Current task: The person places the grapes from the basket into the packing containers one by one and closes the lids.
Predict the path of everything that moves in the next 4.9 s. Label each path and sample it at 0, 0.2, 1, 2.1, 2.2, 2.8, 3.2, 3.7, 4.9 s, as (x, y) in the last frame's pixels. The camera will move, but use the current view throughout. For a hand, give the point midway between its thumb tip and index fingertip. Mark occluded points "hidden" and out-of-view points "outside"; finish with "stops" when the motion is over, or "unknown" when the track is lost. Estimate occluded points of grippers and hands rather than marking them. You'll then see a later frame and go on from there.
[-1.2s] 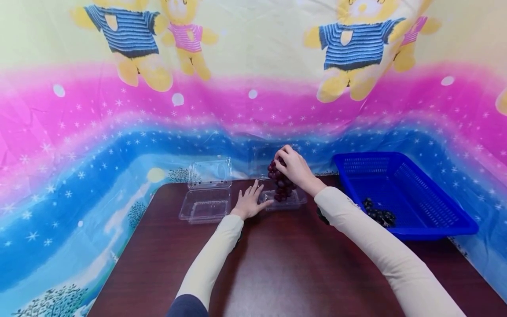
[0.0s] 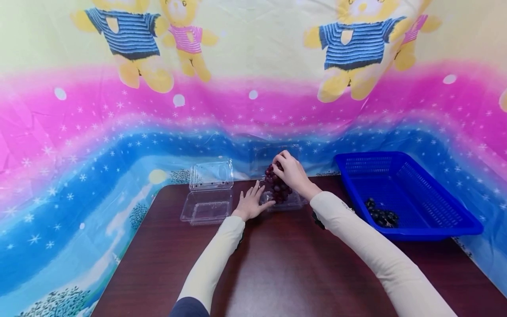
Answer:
bunch of red grapes: (277, 182) (279, 184) (288, 187) (288, 188) (288, 189) (286, 190) (285, 191) (281, 191) (278, 192)
right hand: (276, 165) (278, 167) (287, 171) (287, 173) (287, 173) (283, 175) (280, 178) (273, 182) (275, 186)

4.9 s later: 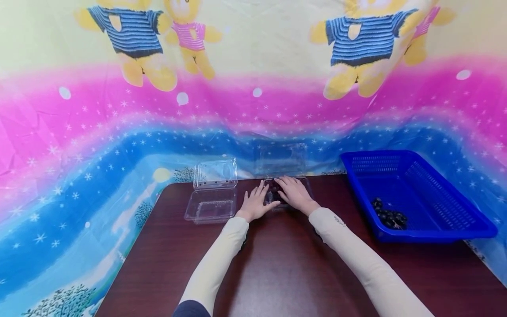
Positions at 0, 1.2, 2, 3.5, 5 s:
right hand: (279, 185) (285, 186) (300, 181) (307, 181) (311, 175)

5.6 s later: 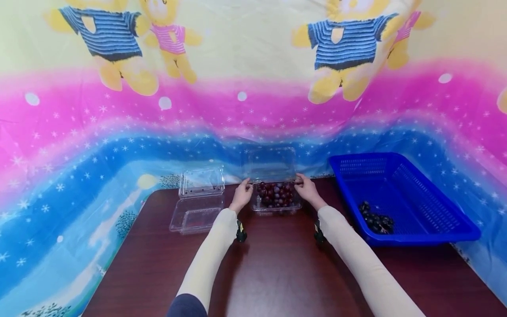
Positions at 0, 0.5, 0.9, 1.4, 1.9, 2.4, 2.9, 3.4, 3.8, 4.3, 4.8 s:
right hand: (299, 179) (299, 179) (299, 180) (299, 178) (302, 172) (302, 170) (302, 170) (302, 173) (300, 174) stops

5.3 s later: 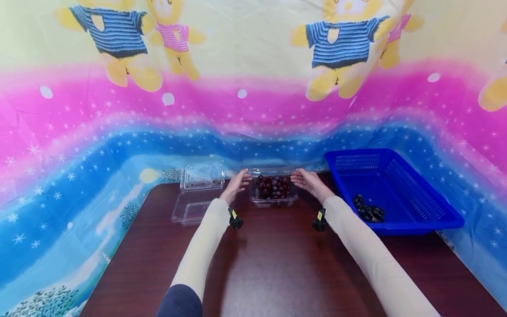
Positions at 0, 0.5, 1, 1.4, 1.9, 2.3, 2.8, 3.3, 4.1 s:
left hand: (252, 172) (253, 173) (253, 172) (254, 175) (254, 177) (254, 179) (254, 183) (254, 187) (254, 190)
right hand: (298, 172) (298, 170) (298, 170) (297, 172) (297, 174) (298, 176) (298, 179) (298, 183) (299, 188)

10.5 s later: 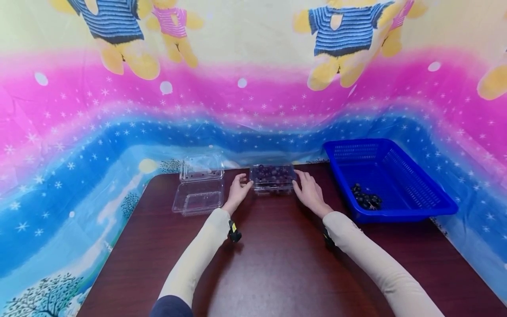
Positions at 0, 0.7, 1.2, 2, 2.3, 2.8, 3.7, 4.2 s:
left hand: (251, 178) (261, 176) (265, 180) (266, 181) (265, 180) stops
right hand: (296, 176) (288, 180) (289, 183) (289, 182) stops

